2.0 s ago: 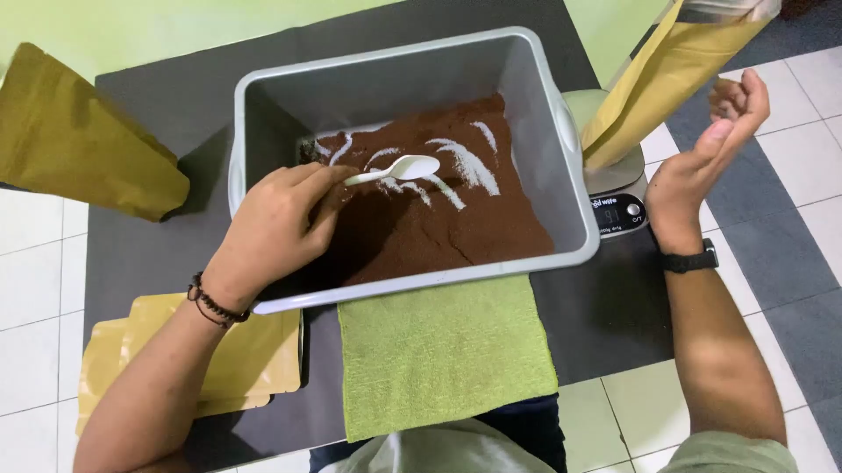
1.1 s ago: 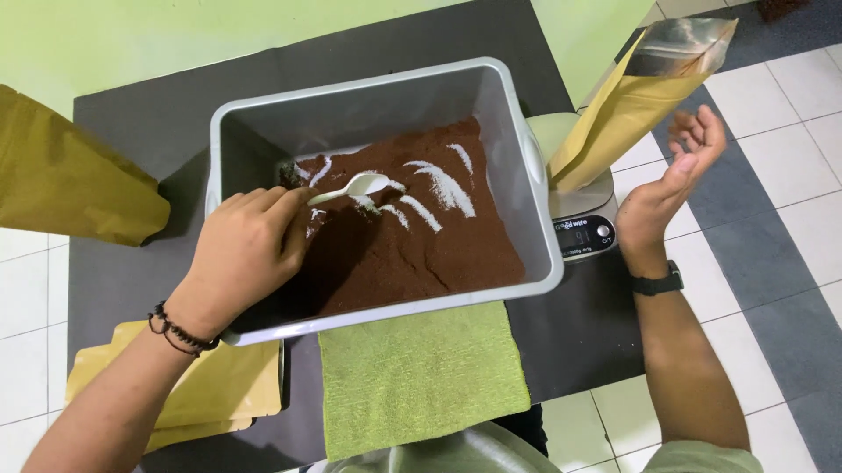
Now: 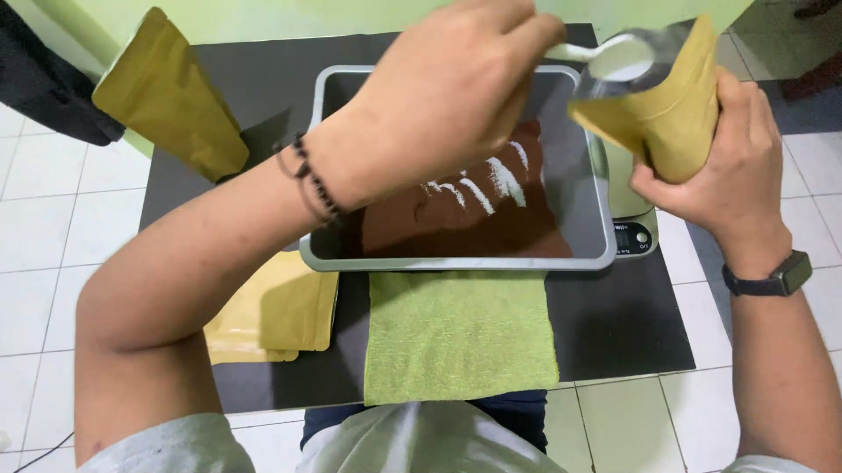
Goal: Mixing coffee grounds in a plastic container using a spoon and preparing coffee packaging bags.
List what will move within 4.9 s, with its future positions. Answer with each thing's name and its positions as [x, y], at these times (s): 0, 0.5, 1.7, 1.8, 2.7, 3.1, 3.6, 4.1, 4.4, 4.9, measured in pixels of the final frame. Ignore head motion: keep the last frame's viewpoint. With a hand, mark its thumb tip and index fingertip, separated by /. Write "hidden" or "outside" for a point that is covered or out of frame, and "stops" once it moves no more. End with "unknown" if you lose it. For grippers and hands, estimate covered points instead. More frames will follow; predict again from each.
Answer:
white plastic spoon: [589, 55] [564, 107] [442, 124] [428, 143] [420, 149] [417, 149] [461, 109] [494, 108] [514, 108] [549, 106]
kraft pouch filled with coffee: [658, 108] [611, 122] [680, 111] [679, 115] [687, 129] [687, 129] [683, 114] [641, 130] [616, 132] [622, 127]
left hand: [501, 64]/[538, 52] [560, 105]/[546, 122] [390, 122]/[423, 115] [371, 173]/[419, 140] [373, 158]/[387, 149] [374, 158]/[385, 148] [401, 131]/[428, 105] [570, 115]/[585, 119] [562, 116]/[550, 130] [522, 79]/[529, 107]
right hand: [642, 154]/[711, 77] [599, 183]/[653, 71] [638, 143]/[714, 84] [638, 143]/[686, 113] [761, 156]/[755, 118] [752, 155]/[747, 121] [616, 148]/[709, 110] [589, 178]/[696, 72] [574, 190]/[670, 73] [592, 180]/[680, 63]

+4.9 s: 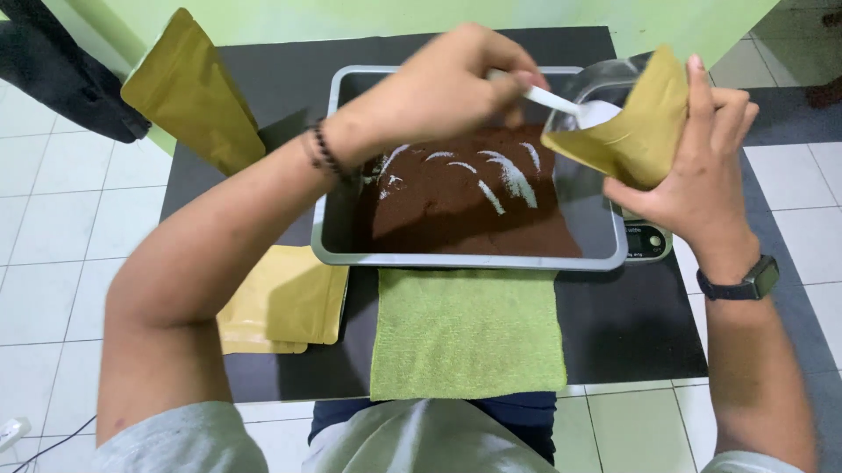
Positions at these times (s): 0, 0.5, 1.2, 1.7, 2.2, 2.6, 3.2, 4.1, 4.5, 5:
white plastic spoon: [559, 104] [444, 148] [339, 207] [339, 210] [336, 222] [338, 231] stops
kraft pouch filled with coffee: [634, 126] [684, 109] [697, 126] [697, 126] [697, 126] [688, 123] [696, 322] [485, 292] [487, 291] [502, 283]
left hand: [532, 76]/[540, 104] [394, 152]/[426, 143] [315, 210]/[322, 192] [317, 217]/[323, 199] [318, 222]/[321, 209] [332, 222]/[309, 194] [445, 443]/[434, 351] [421, 328]/[418, 295] [424, 328]/[421, 296] [418, 323]/[413, 284]
right hand: [604, 180]/[694, 62] [630, 144]/[726, 108] [743, 176]/[774, 115] [762, 158]/[768, 116] [742, 153]/[740, 119] [669, 177]/[685, 146] [594, 298]/[609, 271] [497, 331]/[499, 321] [505, 333]/[508, 324] [515, 326]/[516, 310]

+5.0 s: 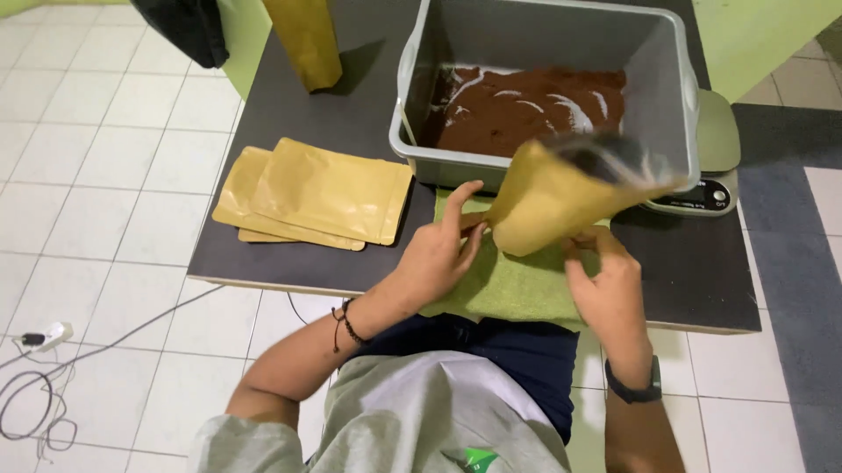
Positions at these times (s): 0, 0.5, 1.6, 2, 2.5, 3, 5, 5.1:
kraft pouch filled with coffee: [568, 194] [544, 211] [556, 234] [561, 234] [535, 265] [510, 293] hidden [312, 61]
left hand: [478, 229]/[481, 185] [461, 249]/[482, 200] [581, 243]/[611, 129] [550, 190]/[605, 156] [520, 236]/[529, 221] [463, 267]/[455, 257] unknown
right hand: [570, 249]/[572, 236] [554, 260]/[555, 252] [601, 197]/[599, 209] [599, 198]/[602, 219] [591, 234]/[586, 250] [574, 250]/[570, 265] [534, 407]/[542, 366] [540, 411]/[556, 369]

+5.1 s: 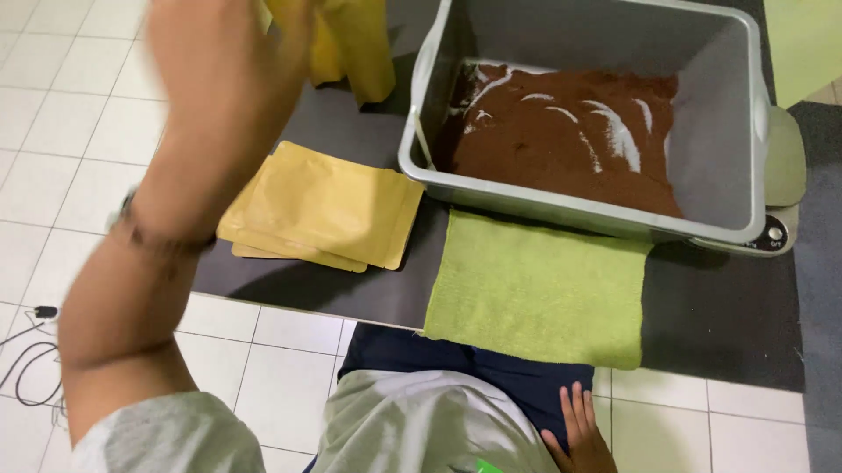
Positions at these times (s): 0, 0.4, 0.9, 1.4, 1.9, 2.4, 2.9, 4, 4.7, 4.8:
empty kraft pouch: [335, 205] [335, 205] [335, 205] [335, 205] [335, 205] [329, 188] [189, 278] [522, 317] [523, 348] [527, 337]
right hand: [542, 428]/[563, 386] [530, 420]/[554, 344] [533, 349]/[547, 291] [533, 357]/[550, 289] [515, 376]/[557, 288] [509, 399]/[556, 298] [444, 392]/[505, 341] [529, 398]/[576, 282] [577, 391]/[590, 321] [589, 377]/[594, 321]

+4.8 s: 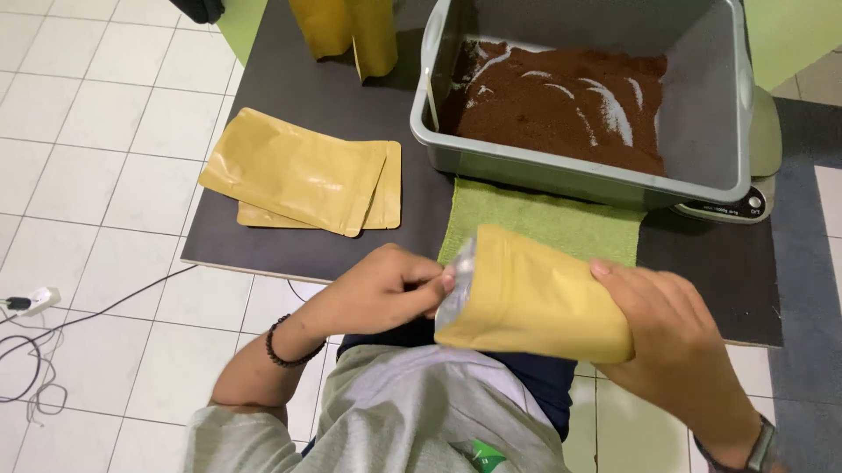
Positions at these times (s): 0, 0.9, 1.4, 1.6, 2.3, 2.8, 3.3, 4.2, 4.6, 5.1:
white plastic spoon: [433, 108] [433, 108] [515, 119] [542, 123] [623, 134] [623, 164] [619, 151] [635, 126] [634, 126] [625, 120]
empty kraft pouch: [533, 297] [554, 256] [554, 246] [571, 251] stops
left hand: [454, 280]/[418, 309] [501, 247]/[489, 233] [476, 95]/[438, 65] [438, 107]/[433, 95] [627, 105]/[610, 99] [622, 138]/[615, 136] [616, 121]/[616, 119] [635, 98]/[631, 105] [630, 94]/[628, 102] [617, 98]/[609, 103]
right hand: [592, 330]/[599, 273] [576, 324]/[607, 223] [584, 310]/[602, 219] [627, 192]/[656, 122] [709, 31]/outside [697, 39]/outside [672, 42]/outside [690, 55]/outside [691, 56]/outside [705, 29]/outside

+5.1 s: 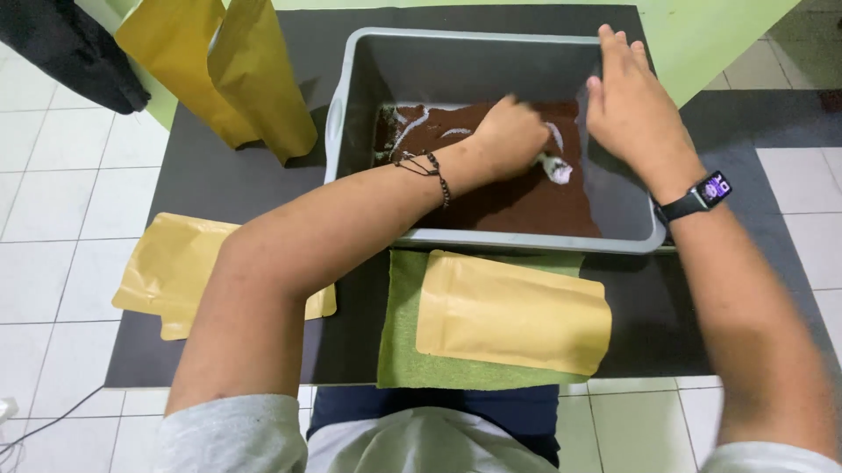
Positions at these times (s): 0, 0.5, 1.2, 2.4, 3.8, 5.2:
white plastic spoon: [550, 163] [559, 138] [553, 129] [516, 122] [553, 150] [558, 116]
left hand: [537, 145]/[531, 150] [535, 128]/[533, 133] [525, 118]/[533, 133] [490, 93]/[500, 99] [543, 137]/[539, 140] [523, 105]/[536, 123]
right hand: [596, 84]/[607, 33] [634, 67]/[636, 49] [674, 122]/[631, 102] [649, 135]/[632, 80] stops

